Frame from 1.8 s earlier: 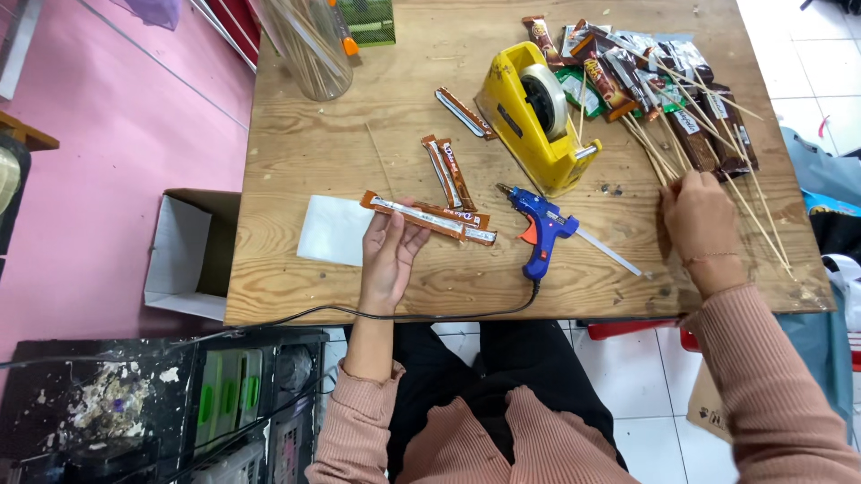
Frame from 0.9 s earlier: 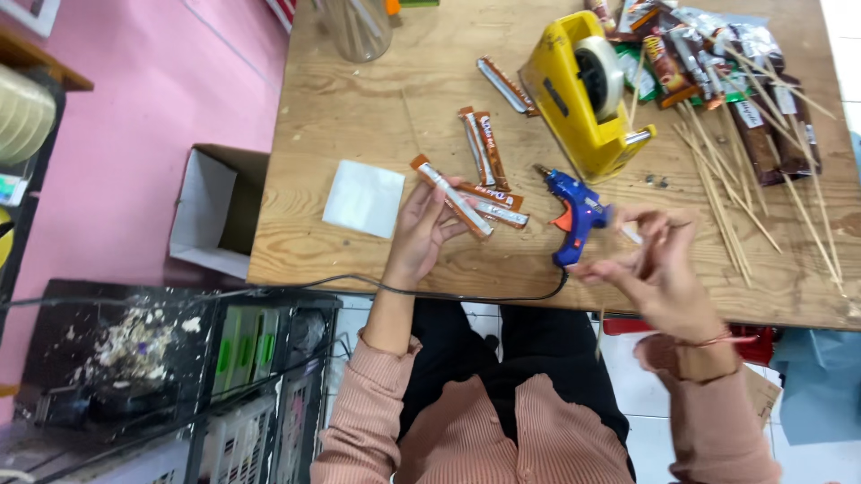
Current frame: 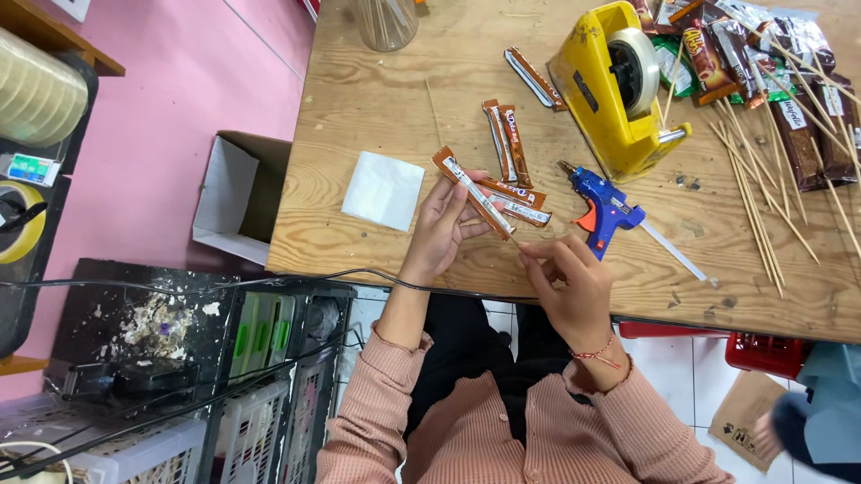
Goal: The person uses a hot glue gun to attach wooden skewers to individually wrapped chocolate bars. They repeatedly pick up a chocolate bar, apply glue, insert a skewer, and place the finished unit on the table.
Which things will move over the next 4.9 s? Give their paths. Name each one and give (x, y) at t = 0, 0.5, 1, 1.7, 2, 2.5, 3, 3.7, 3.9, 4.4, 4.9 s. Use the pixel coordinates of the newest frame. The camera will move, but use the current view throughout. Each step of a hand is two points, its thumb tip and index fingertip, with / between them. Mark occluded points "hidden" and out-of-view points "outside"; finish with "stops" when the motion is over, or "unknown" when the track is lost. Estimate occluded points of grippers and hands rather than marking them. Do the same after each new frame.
orange-brown wrapped chocolate bar: (474, 194) (473, 194) (473, 194) (481, 198) (473, 196) (471, 196) (472, 198) (467, 189) (466, 189) (455, 185) (450, 183)
wooden skewer: (542, 265) (540, 266) (541, 264) (547, 260) (543, 260) (545, 258) (546, 261) (545, 258) (544, 258) (539, 241) (534, 222)
left hand: (464, 184)/(481, 175) (463, 187)/(478, 175) (464, 189)/(480, 175) (473, 199)/(482, 181) (471, 194)/(482, 180) (469, 197)/(484, 176) (472, 203)/(485, 173) (472, 194)/(476, 174) (472, 194)/(475, 173) (460, 188)/(459, 164) (452, 184)/(449, 166)
right hand: (522, 255)/(521, 248) (523, 252)/(521, 249) (522, 248)/(522, 244) (528, 245)/(528, 240) (527, 246)/(524, 241) (526, 245)/(526, 239) (531, 248)/(526, 238) (702, 85)/(699, 93) (657, 105)/(668, 84) (675, 144)/(674, 106) (661, 156)/(658, 124)

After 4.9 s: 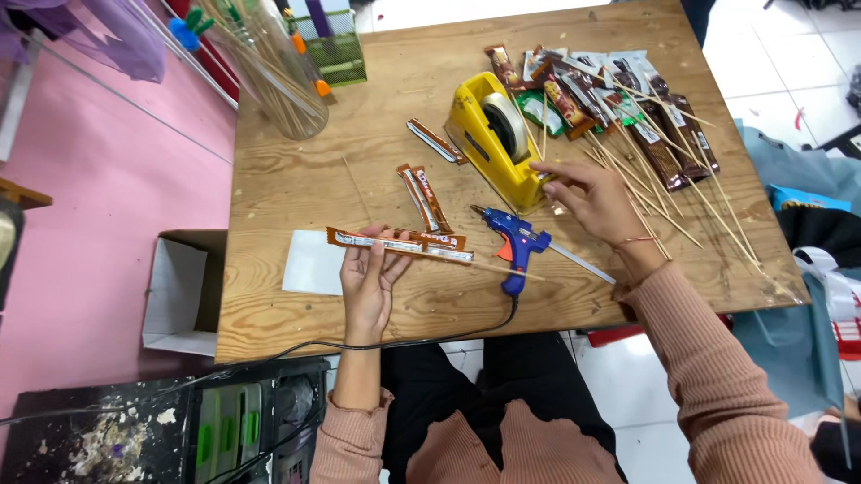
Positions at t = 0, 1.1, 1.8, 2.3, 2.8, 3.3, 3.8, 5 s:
orange-brown wrapped chocolate bar: (378, 242) (362, 243) (363, 247) (371, 245) (368, 242) (362, 246) (359, 253) (373, 238)
wooden skewer: (460, 261) (450, 228) (444, 234) (455, 247) (451, 249) (438, 227) (434, 209) (431, 302)
left hand: (379, 243)/(376, 227) (369, 239)/(362, 231) (371, 244)/(361, 235) (382, 246)/(370, 234) (377, 242)/(368, 234) (376, 239)/(365, 242) (367, 239)/(360, 254) (371, 239)/(370, 227)
right hand: (544, 186)/(533, 162) (383, 230)/(384, 229) (398, 231)/(388, 229) (392, 253)/(391, 240) (390, 251)/(392, 241) (390, 247)/(395, 243) (388, 241)/(381, 230) (522, 155)/(531, 126)

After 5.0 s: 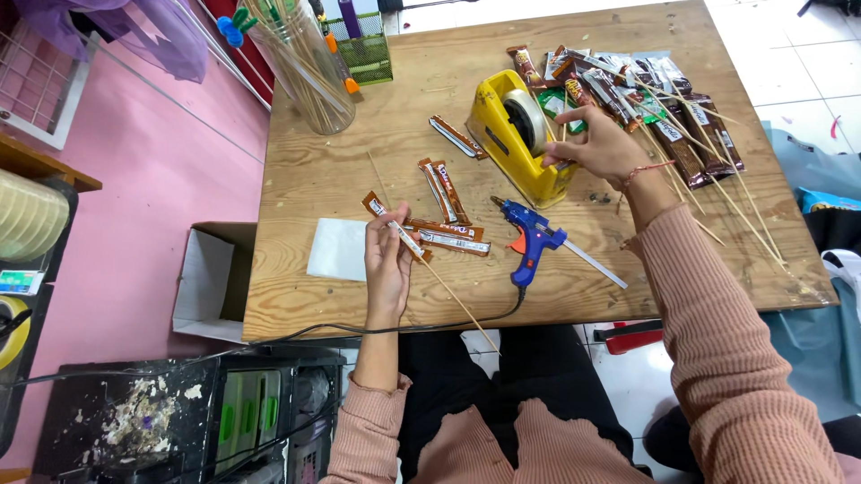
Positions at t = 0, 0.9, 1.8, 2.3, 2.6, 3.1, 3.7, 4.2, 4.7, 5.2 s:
orange-brown wrapped chocolate bar: (397, 229) (396, 231) (386, 233) (392, 236) (406, 242) (386, 238) (391, 240) (622, 122) (592, 166) (592, 166)
wooden skewer: (451, 292) (466, 259) (470, 217) (464, 220) (473, 225) (464, 228) (474, 231) (673, 191) (648, 210) (648, 210)
orange-brown wrapped chocolate bar: (451, 191) (451, 191) (451, 191) (451, 191) (451, 191) (451, 191) (451, 191) (451, 191) (451, 191) (436, 250)
left hand: (395, 229)/(394, 217) (397, 231)/(394, 220) (396, 229)/(393, 222) (400, 233)/(394, 224) (415, 238)/(408, 229) (398, 233)/(396, 229) (392, 235)/(382, 238) (384, 236)/(394, 232) (389, 232)/(391, 228) (416, 235)/(417, 217)
right hand: (544, 149)/(553, 122) (561, 184)/(550, 158) (420, 218)/(420, 213) (420, 215)/(428, 193) (426, 209)/(441, 175) (416, 233)/(425, 217) (431, 260)/(439, 207) (689, 208)/(687, 207) (460, 221)/(464, 196) (470, 275)/(449, 254)

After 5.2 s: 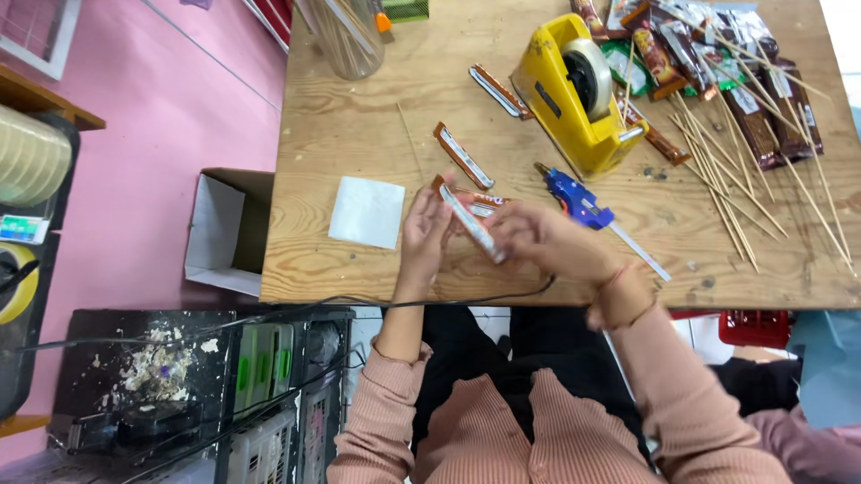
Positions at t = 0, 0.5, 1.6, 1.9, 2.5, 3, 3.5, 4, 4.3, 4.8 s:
orange-brown wrapped chocolate bar: (468, 219) (433, 210) (454, 233) (456, 235) (448, 232) (444, 236) (427, 211) (421, 203) (441, 211) (440, 212)
blue hot glue gun: (576, 202) (584, 219) (550, 270) (541, 270) (540, 276) (530, 285) (574, 266) (570, 203) stops
left hand: (449, 202)/(450, 181) (401, 194)/(405, 191) (439, 203)/(455, 202) (441, 204)/(456, 204) (431, 200)/(450, 195) (433, 204)/(451, 193) (393, 199)/(407, 181) (383, 200)/(397, 180) (406, 202)/(420, 186) (404, 203)/(419, 186)
right hand: (506, 250)/(484, 224) (573, 257)/(570, 249) (543, 283)/(545, 291) (541, 281)/(548, 288) (539, 292)/(552, 296) (532, 303)/(545, 297) (573, 273)/(566, 292) (607, 236)/(612, 285) (701, 188)/(715, 180) (701, 209)/(686, 223)

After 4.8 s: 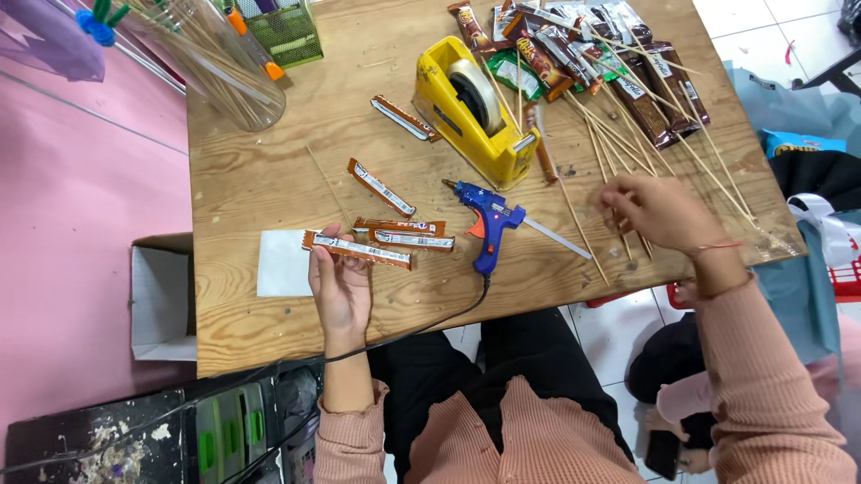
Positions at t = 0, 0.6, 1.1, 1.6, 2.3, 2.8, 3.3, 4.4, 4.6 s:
orange-brown wrapped chocolate bar: (358, 250) (369, 249) (370, 249) (371, 248) (372, 248) (376, 246) (370, 246) stops
wooden skewer: hidden (599, 189) (453, 278) (453, 277) (453, 279) (456, 276) (469, 281) (466, 274) (465, 273)
left hand: (320, 249)/(335, 228) (332, 248)/(345, 225) (330, 247)/(346, 223) (330, 246)/(348, 222) (329, 247)/(350, 221) (385, 250)/(356, 217) (377, 247)/(352, 217) stops
right hand: (607, 196)/(598, 212) (621, 209)/(627, 201) (475, 287)/(469, 280) (473, 283)/(466, 277) (471, 283)/(463, 281) (473, 281)/(465, 279) (532, 97)/(526, 98) (518, 128)/(510, 89) (530, 160)/(519, 117)

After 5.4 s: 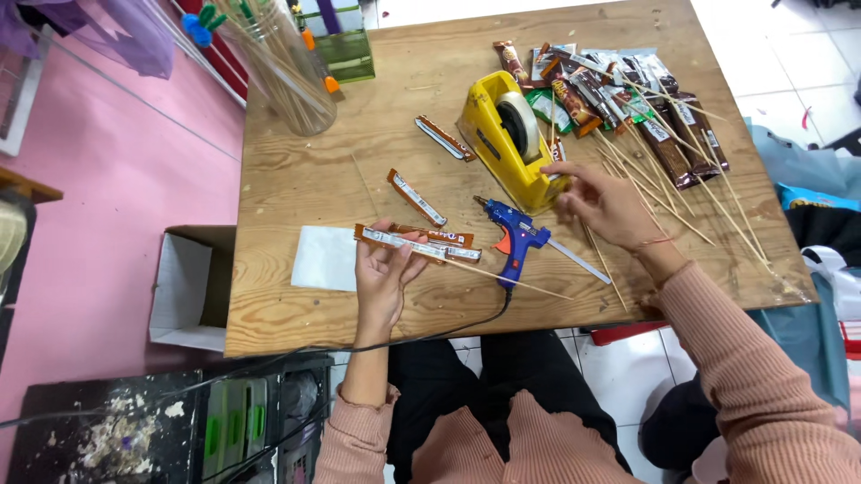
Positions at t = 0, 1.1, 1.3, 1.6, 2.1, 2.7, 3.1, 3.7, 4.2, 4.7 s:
orange-brown wrapped chocolate bar: (401, 243) (384, 244) (384, 243) (384, 242) (385, 244) (386, 246) (386, 249) (386, 247) (405, 253) (412, 261)
wooden skewer: (492, 276) (458, 236) (460, 237) (463, 237) (464, 239) (462, 238) (458, 233) (463, 226) (484, 228) (488, 248)
left hand: (408, 246)/(385, 222) (397, 243)/(387, 233) (397, 242)/(387, 232) (396, 241)/(387, 232) (396, 242)/(384, 234) (396, 241)/(384, 237) (398, 238)/(391, 241) (397, 247)/(381, 237) (413, 253)/(397, 249) (420, 263)/(405, 261)
right hand: (559, 201)/(546, 167) (412, 235)/(418, 226) (406, 246)/(414, 231) (400, 242)/(410, 229) (408, 240)/(408, 238) (404, 249)/(402, 239) (401, 244)/(404, 240) (428, 232)/(425, 213) (419, 231)/(420, 228) (432, 238)/(430, 233)

